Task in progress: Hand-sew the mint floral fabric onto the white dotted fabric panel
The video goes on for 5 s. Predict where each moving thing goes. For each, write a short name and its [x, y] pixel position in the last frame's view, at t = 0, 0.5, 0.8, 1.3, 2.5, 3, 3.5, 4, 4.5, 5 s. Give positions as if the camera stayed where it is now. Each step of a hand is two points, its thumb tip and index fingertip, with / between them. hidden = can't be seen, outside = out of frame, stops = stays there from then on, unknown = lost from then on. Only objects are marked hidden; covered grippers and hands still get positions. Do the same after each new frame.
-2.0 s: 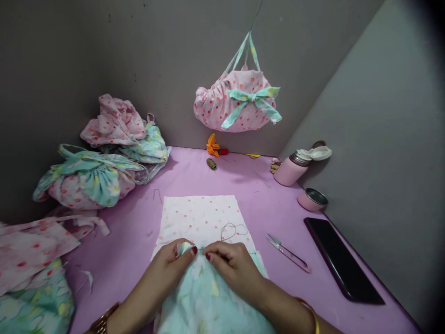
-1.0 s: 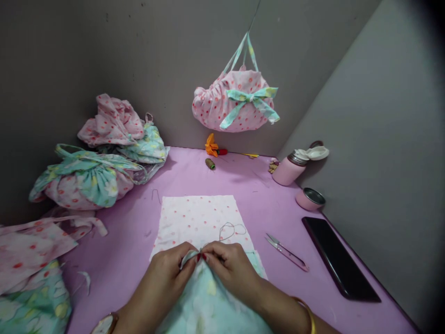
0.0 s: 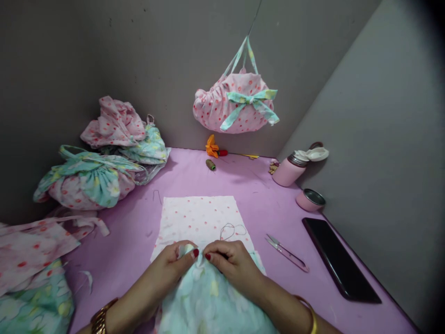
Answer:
sewing needle with dark thread: [202, 251] [202, 255] [204, 255] [282, 209] [199, 249] [200, 250] [199, 251] [200, 251] [202, 253] [234, 226]
left hand: [204, 252]/[197, 262] [204, 255]/[192, 265] [204, 253]/[191, 265] [200, 249]/[199, 263] [196, 246]/[190, 257] [198, 249]/[193, 261] [197, 246]/[192, 261] [202, 250]/[196, 261] [203, 252]/[194, 264] [198, 246]/[191, 260]
right hand: [209, 254]/[201, 261] [205, 260]/[201, 258] [212, 249]/[209, 258] [285, 199]/[290, 204] [209, 256]/[196, 253] [209, 256]/[196, 256] [209, 256]/[199, 258] [208, 256]/[198, 259] [204, 262]/[200, 251] [233, 220]/[234, 227]

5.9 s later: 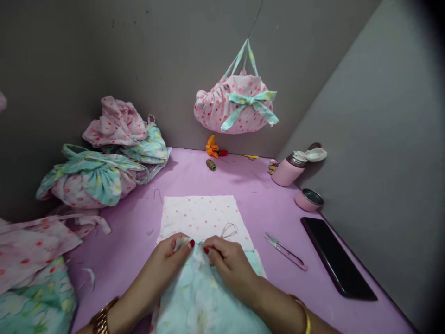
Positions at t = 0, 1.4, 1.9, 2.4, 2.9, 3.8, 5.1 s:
sewing needle with dark thread: [200, 244] [198, 246] [199, 246] [199, 246] [202, 246] [252, 208] [197, 244]
left hand: [196, 241]/[191, 253] [198, 244]/[195, 254] [201, 246]/[198, 257] [201, 246]/[197, 256] [204, 249]/[196, 261] [198, 244]/[197, 257] [195, 239]/[191, 252]
right hand: [211, 247]/[203, 249] [206, 249]/[196, 252] [206, 250]/[197, 254] [206, 249]/[197, 253] [207, 254]/[201, 248] [256, 205]/[257, 205] [208, 251]/[194, 249]

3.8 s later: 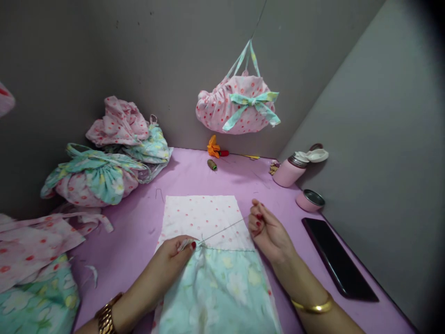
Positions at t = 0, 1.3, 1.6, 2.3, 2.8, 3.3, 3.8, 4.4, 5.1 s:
mint floral fabric: [218, 292] [209, 292] [210, 293] [209, 294] [210, 294] [210, 299] [215, 297] [218, 291] [220, 295]
sewing needle with dark thread: [253, 208] [199, 243] [199, 244] [199, 245] [200, 245] [202, 247] [225, 228] [284, 208] [202, 222]
left hand: [200, 243]/[198, 256] [197, 238]/[192, 251] [197, 244]/[196, 252] [199, 244]/[196, 253] [202, 247]/[196, 256] [204, 251]/[199, 260] [203, 250]/[199, 261] [200, 244]/[198, 255] [194, 236]/[183, 253]
right hand: [257, 205]/[258, 205] [210, 250]/[196, 248] [208, 250]/[195, 248] [209, 249]/[196, 250] [208, 249]/[198, 253] [205, 253]/[201, 250] [227, 222]/[228, 226] [285, 204]/[289, 207] [253, 248]/[259, 259]

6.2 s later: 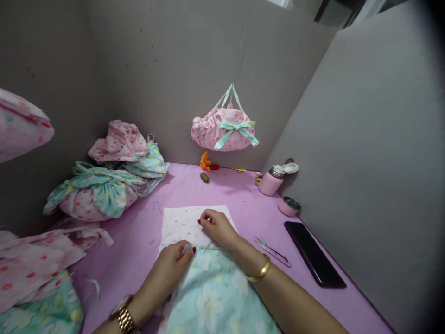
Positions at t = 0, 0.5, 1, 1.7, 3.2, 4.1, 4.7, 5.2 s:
mint floral fabric: [216, 293] [222, 293] [222, 294] [214, 294] [212, 284] [210, 287] stops
sewing needle with dark thread: [200, 221] [254, 187] [274, 181] [199, 245] [197, 242] [198, 245] stops
left hand: [195, 246]/[189, 261] [194, 251]/[197, 262] [196, 253]/[198, 262] [195, 244]/[193, 255] [196, 241]/[197, 249] [195, 244]/[195, 253] stops
right hand: [203, 219]/[204, 220] [252, 185]/[257, 187] [272, 178]/[277, 177] [202, 248]/[202, 250] [204, 248]/[194, 251] [205, 248]/[197, 251] stops

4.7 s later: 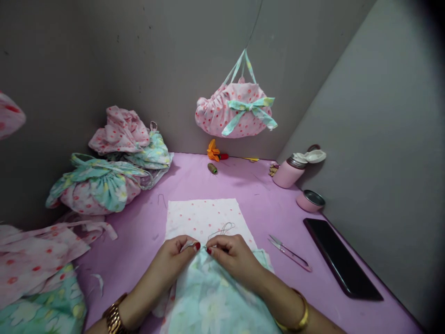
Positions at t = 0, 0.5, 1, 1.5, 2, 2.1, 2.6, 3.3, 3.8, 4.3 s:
mint floral fabric: [216, 294] [216, 295] [217, 295] [218, 298] [225, 295] [225, 295] [224, 293] [217, 293] stops
sewing needle with dark thread: [204, 247] [204, 247] [205, 246] [201, 250] [276, 207] [285, 207] [270, 206] [201, 242] [202, 243] [203, 245]
right hand: [210, 250]/[203, 254] [209, 250]/[204, 254] [210, 251]/[205, 249] [208, 249]/[201, 255] [276, 200]/[281, 205] [285, 199]/[290, 205] [271, 205]/[275, 206] [213, 248]/[198, 243] [211, 250]/[201, 237] [211, 252]/[199, 250]

